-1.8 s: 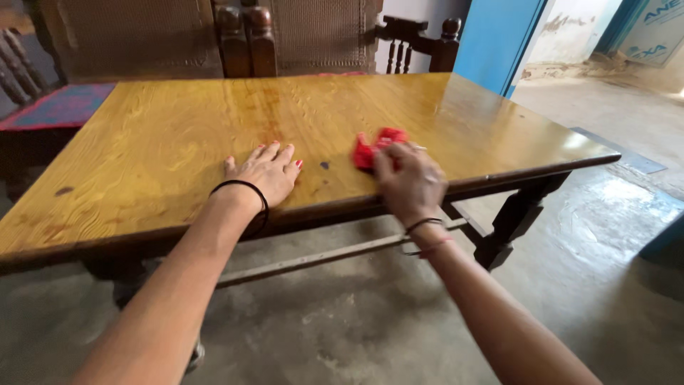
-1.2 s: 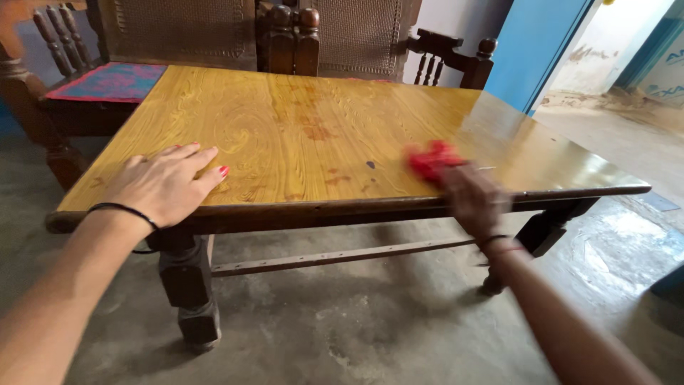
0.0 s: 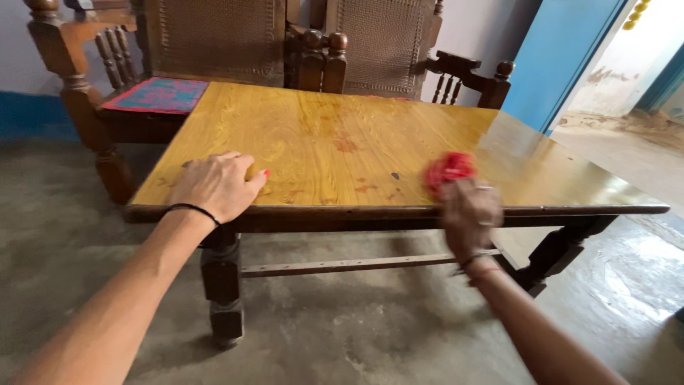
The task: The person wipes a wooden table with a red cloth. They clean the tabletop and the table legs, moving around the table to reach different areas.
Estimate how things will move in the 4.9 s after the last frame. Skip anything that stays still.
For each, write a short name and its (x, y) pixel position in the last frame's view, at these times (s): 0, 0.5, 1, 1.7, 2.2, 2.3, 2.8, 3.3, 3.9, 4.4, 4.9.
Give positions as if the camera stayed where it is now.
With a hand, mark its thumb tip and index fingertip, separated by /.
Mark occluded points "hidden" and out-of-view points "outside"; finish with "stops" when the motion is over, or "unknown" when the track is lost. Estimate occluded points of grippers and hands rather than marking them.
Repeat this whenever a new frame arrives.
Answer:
red cloth: (449, 173) (248, 192) (303, 186) (423, 198) (246, 236) (225, 237) (271, 253) (245, 250) (244, 254) (227, 289) (228, 302)
left hand: (266, 171)/(245, 174) (235, 141)/(215, 165) (193, 128)/(205, 153) (250, 165)/(232, 159) (251, 175)/(236, 158) (252, 175)/(235, 155) (252, 174)/(235, 164) (253, 168)/(234, 159) (255, 171)/(237, 166) stops
right hand: (444, 189)/(447, 189) (262, 235)/(264, 188) (305, 229)/(298, 202) (429, 232)/(401, 218) (280, 254)/(265, 245) (265, 253)/(244, 244) (266, 268)/(285, 232) (239, 230)/(244, 221) (233, 238)/(246, 221) (235, 270)/(258, 245) (230, 283)/(255, 254)

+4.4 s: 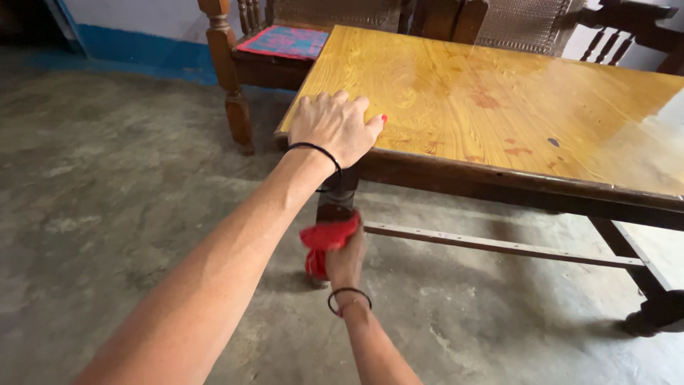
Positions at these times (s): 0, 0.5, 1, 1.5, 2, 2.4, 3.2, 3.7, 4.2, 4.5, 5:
red cloth: (325, 241) (325, 254) (320, 259) (321, 237) (318, 227) (327, 293) (331, 270) (331, 275) (395, 205) (601, 236) (414, 216)
left hand: (381, 119)/(359, 114) (381, 119)/(358, 114) (380, 118)/(357, 112) (382, 119)/(359, 114) (382, 120)/(358, 115) (383, 119)/(358, 115) (386, 116)/(364, 113) (385, 121)/(362, 117) (372, 127)/(354, 117) (394, 132)/(377, 114) (425, 146)/(412, 118)
right hand: (334, 223)/(358, 203) (329, 236)/(355, 211) (322, 249)/(350, 224) (322, 227)/(355, 208) (323, 225)/(359, 199) (330, 271)/(345, 248) (319, 266)/(349, 245) (334, 263)/(349, 231) (412, 207)/(404, 188) (620, 220)/(630, 216) (457, 199)/(441, 196)

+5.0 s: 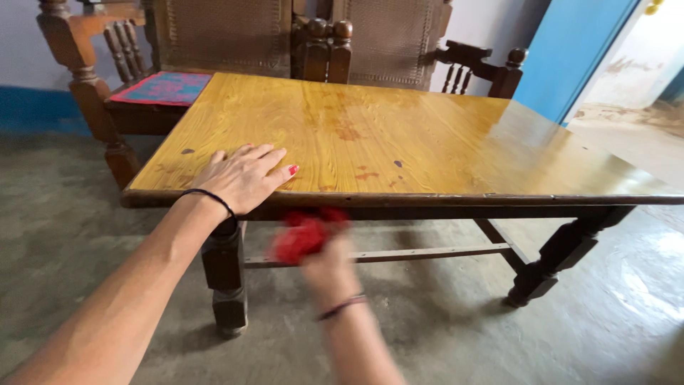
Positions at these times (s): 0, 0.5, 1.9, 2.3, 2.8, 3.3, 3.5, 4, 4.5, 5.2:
red cloth: (305, 235) (372, 218) (537, 218) (588, 216) (570, 230) (549, 231) (562, 235) (560, 234) (556, 241) (523, 288)
left hand: (289, 173)/(281, 150) (318, 174)/(307, 155) (508, 188)/(486, 163) (541, 191)/(513, 164) (558, 214)/(543, 167) (556, 214)/(544, 168) (560, 214)/(547, 166) (557, 214)/(544, 168) stops
right hand: (339, 214)/(325, 214) (398, 208)/(427, 192) (551, 205)/(584, 208) (599, 209)/(634, 194) (581, 218)/(617, 205) (576, 217)/(607, 225) (570, 218)/(600, 218) (594, 232)/(592, 229) (561, 236)/(592, 236) (515, 276)/(551, 278)

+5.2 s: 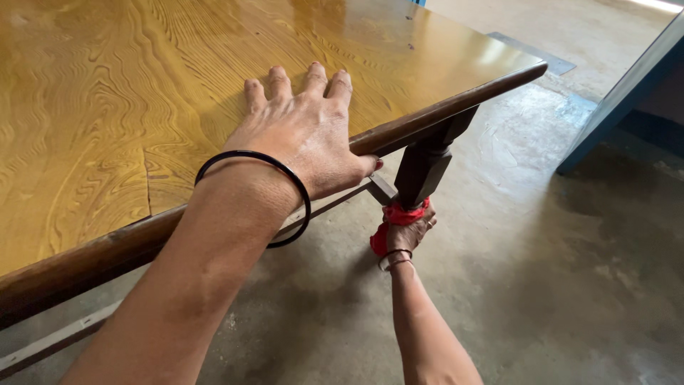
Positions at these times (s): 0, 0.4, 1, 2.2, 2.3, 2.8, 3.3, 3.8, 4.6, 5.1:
red cloth: (397, 221) (393, 209) (501, 127) outside (11, 167) (179, 63) (393, 41) outside (274, 25) (81, 20)
left hand: (364, 167)/(335, 72) (370, 164)/(335, 76) (387, 157)/(326, 72) outside/(53, 70) outside/(35, 66) outside outside outside outside outside
right hand: (386, 210)/(425, 199) (389, 199)/(426, 195) (540, 104)/(533, 107) outside (99, 182)/(89, 155) (212, 139)/(217, 107) (392, 86)/(390, 62) outside (217, 93)/(236, 58) outside

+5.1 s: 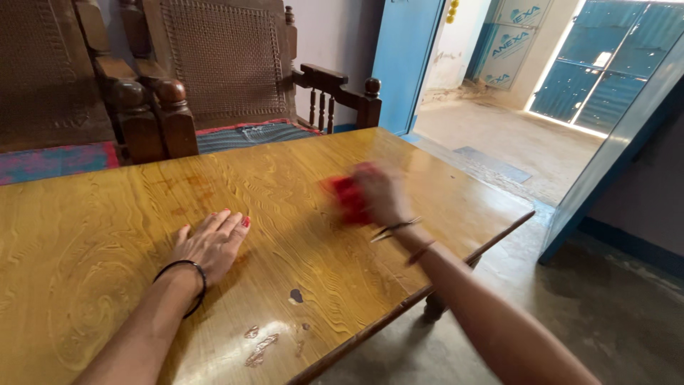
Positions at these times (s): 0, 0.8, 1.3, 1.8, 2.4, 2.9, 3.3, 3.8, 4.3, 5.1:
red cloth: (348, 199) (352, 202) (354, 204) (164, 194) (287, 195) (335, 139) (302, 189) (354, 131) (337, 172) (414, 141)
left hand: (238, 229)/(235, 211) (212, 201)/(205, 197) (201, 213)/(188, 207) (169, 200)/(148, 194) (188, 197)/(164, 183) (186, 187)/(171, 174) (274, 186)/(272, 170) (278, 171)/(265, 159) (277, 169)/(264, 155) (283, 161)/(267, 149)
right hand: (357, 169)/(352, 170) (201, 296)/(200, 282) (341, 223)/(347, 218) (192, 225)/(200, 224) (304, 217)/(294, 204) (335, 147)/(338, 150) (313, 209)/(304, 192) (352, 142)/(353, 138) (344, 189)/(338, 171) (417, 152)/(419, 154)

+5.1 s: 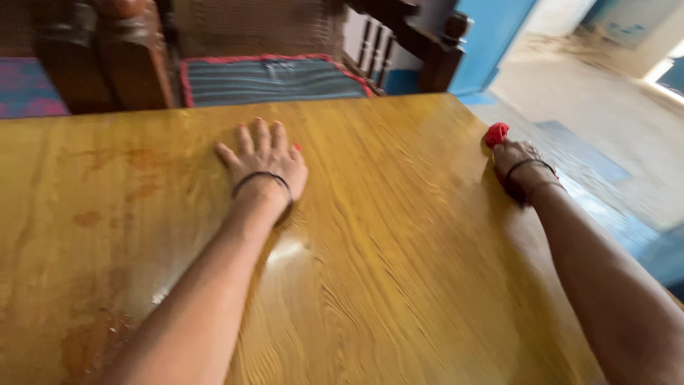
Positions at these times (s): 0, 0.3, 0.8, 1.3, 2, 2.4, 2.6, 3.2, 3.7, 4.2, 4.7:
red cloth: (497, 137) (574, 223) (401, 105) (423, 235) (402, 93) (350, 99) (453, 100) (517, 201) (439, 261) (429, 273) (436, 171)
left hand: (291, 148)/(273, 122) (291, 152)/(271, 124) (297, 145)/(275, 123) (305, 133)/(272, 121) (312, 140)/(280, 118) (309, 137)/(277, 119) (310, 137)/(277, 119) (309, 133)/(281, 116) (285, 209)/(277, 170) (264, 252)/(254, 206) outside
right hand: (497, 156)/(498, 157) (569, 234)/(579, 222) (395, 128)/(392, 131) (449, 273)/(435, 240) (384, 98)/(385, 99) (351, 126)/(341, 117) (439, 109)/(435, 107) (501, 214)/(507, 193) (454, 305)/(448, 264) (435, 327)/(423, 295) (434, 195)/(432, 186)

